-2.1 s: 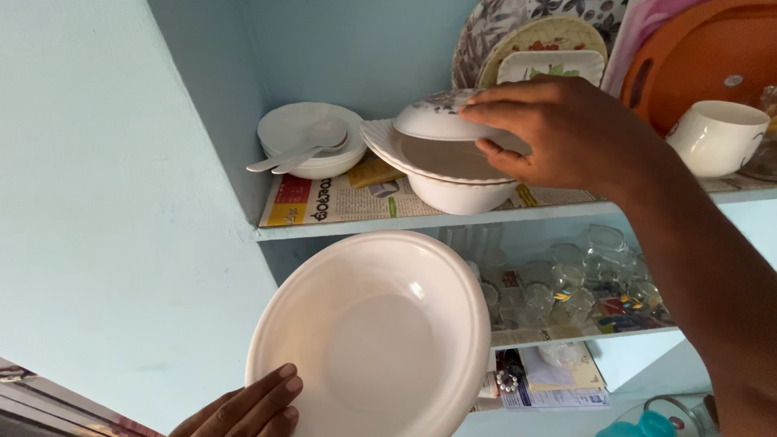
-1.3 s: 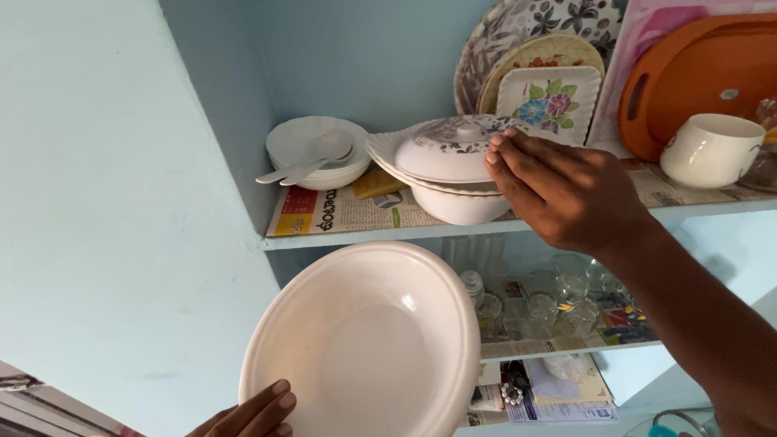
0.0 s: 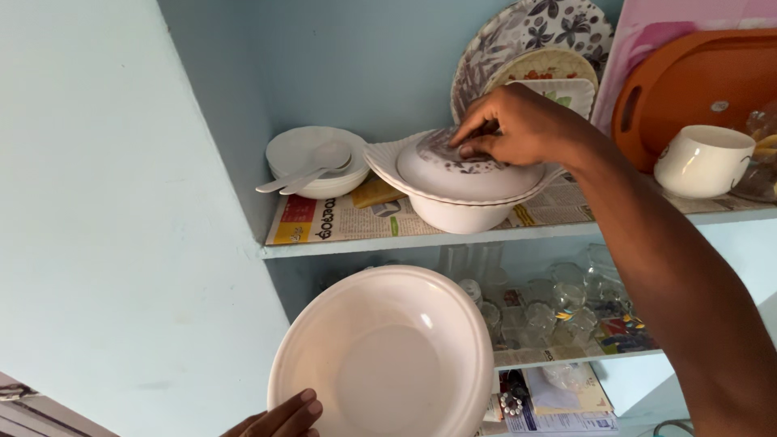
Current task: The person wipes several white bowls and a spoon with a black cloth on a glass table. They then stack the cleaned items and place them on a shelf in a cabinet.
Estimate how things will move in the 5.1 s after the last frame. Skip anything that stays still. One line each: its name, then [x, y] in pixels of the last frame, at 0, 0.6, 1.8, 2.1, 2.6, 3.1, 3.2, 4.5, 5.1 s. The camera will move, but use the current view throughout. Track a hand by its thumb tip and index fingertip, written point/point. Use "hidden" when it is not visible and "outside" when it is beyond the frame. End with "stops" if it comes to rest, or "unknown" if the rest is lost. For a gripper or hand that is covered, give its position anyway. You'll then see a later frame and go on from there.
large white bowl: [381, 358] [401, 188] [463, 157] [459, 159] [462, 162] [458, 173] [460, 183] [472, 196] [470, 194]
white floral lid: [469, 164] [608, 68] [702, 103] [676, 105] [642, 109] [524, 121] [490, 133] [471, 152] [467, 148]
left hand: [301, 420]/[304, 412] [300, 236]/[321, 238] [409, 176]/[427, 166] [413, 186]/[427, 174] [424, 190]/[432, 189] [446, 215]/[446, 199] [443, 219]/[440, 191] [367, 213]/[344, 184] [344, 187]/[339, 181]
right hand: [465, 154]/[452, 143] [644, 55]/[636, 38] [744, 91]/[735, 81] [720, 97]/[706, 84] [692, 104]/[673, 81] [549, 104]/[523, 93] [510, 115]/[485, 108] [557, 132]/[548, 96] [513, 222]/[523, 135]

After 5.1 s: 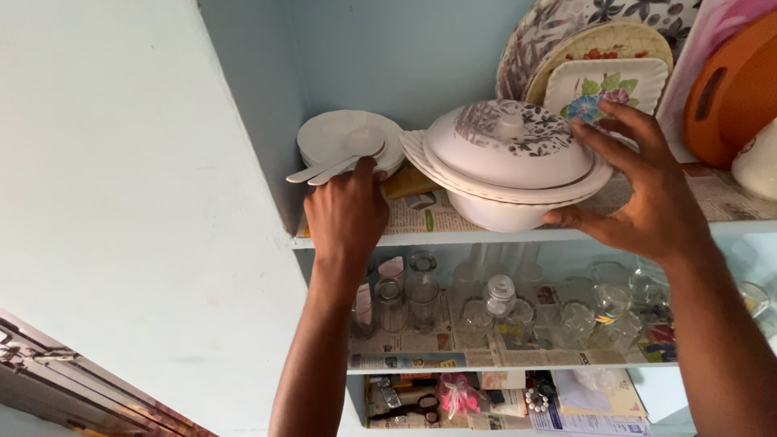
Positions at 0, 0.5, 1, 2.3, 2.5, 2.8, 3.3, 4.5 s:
large white bowl: [510, 194] [487, 188] [473, 182] [440, 167] [440, 167] [440, 167] [440, 167] hidden
white floral lid: [509, 142] [488, 138] [477, 134] [446, 116] [446, 116] [446, 116] [446, 116] hidden
white casserole dish with handles: [503, 211] [483, 205] [472, 199] [447, 184] [447, 184] [447, 184] [447, 184] hidden
left hand: [374, 177]/[370, 170] [377, 183]/[374, 175] [381, 186]/[374, 175] [412, 225]/[393, 204] [402, 227]/[389, 205] [404, 225]/[390, 198] [449, 288]/[440, 257] outside
right hand: [554, 227]/[575, 132] [514, 218]/[553, 135] [487, 210]/[545, 132] [517, 252]/[549, 209] [528, 264]/[556, 216] [569, 293]/[593, 243] [653, 429]/[698, 395] outside

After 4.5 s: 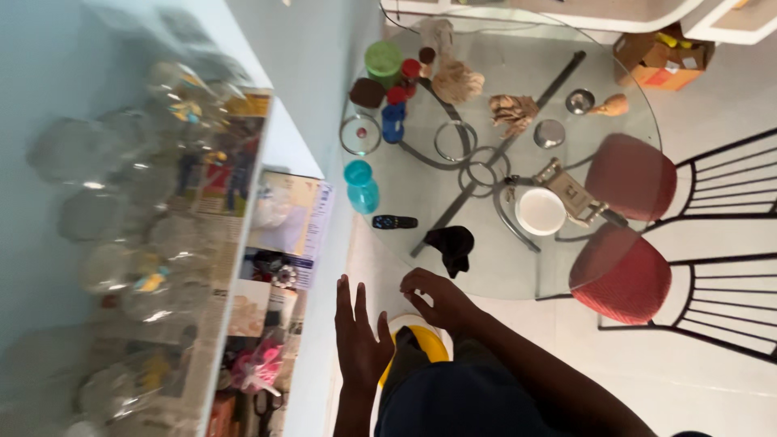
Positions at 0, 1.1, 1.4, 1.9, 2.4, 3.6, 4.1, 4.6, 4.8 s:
small white bowl: [539, 211] [539, 211] [542, 215] [540, 214] [517, 244] [431, 307] [439, 302] [442, 300] [444, 296]
black cloth: [452, 248] [452, 248] [452, 248] [452, 248] [452, 248] [453, 235] [446, 289] [451, 288] [453, 284]
left hand: [380, 314]/[357, 283] [498, 289]/[495, 275] [500, 290]/[499, 278] [498, 291]/[498, 279] [495, 277]/[484, 263] [396, 332]/[406, 298] [437, 312]/[424, 285] [424, 306]/[428, 281] [429, 292]/[431, 274]
right hand: [409, 298]/[403, 291] [523, 243]/[529, 229] [529, 234]/[528, 230] [540, 236]/[534, 228] [543, 259]/[537, 250] [464, 232]/[463, 225] [455, 308]/[440, 292] [474, 301]/[460, 295] [470, 302]/[453, 293]

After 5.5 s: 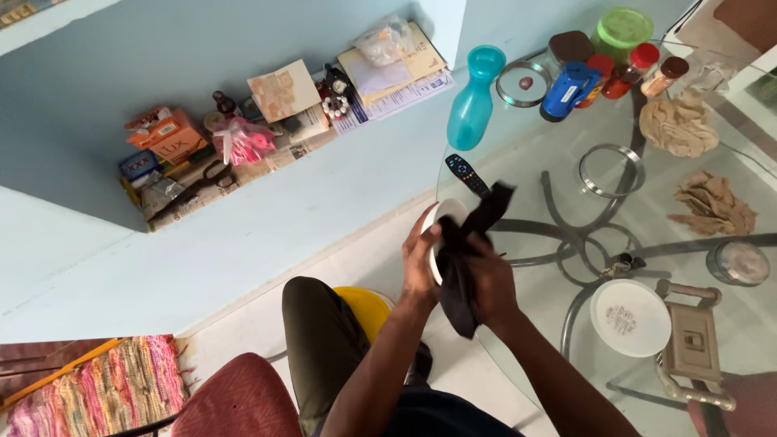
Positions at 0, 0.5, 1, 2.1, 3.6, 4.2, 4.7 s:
small white bowl: [444, 238] [434, 233] [414, 249] [417, 243] [422, 234] [418, 238] [409, 247]
black cloth: [464, 257] [426, 276] [447, 258] [452, 246] [458, 240] [448, 222] [442, 232]
left hand: [434, 228]/[441, 204] [401, 234]/[428, 218] [418, 220]/[403, 237] [371, 216]/[382, 217] [410, 258]/[396, 278] [437, 259]/[408, 277] [319, 224]/[371, 200]
right hand: [453, 275]/[453, 262] [423, 278]/[430, 238] [456, 229]/[456, 233] [445, 226]/[446, 209] [446, 220]/[454, 184] [443, 206]/[435, 187] [455, 253]/[463, 232]

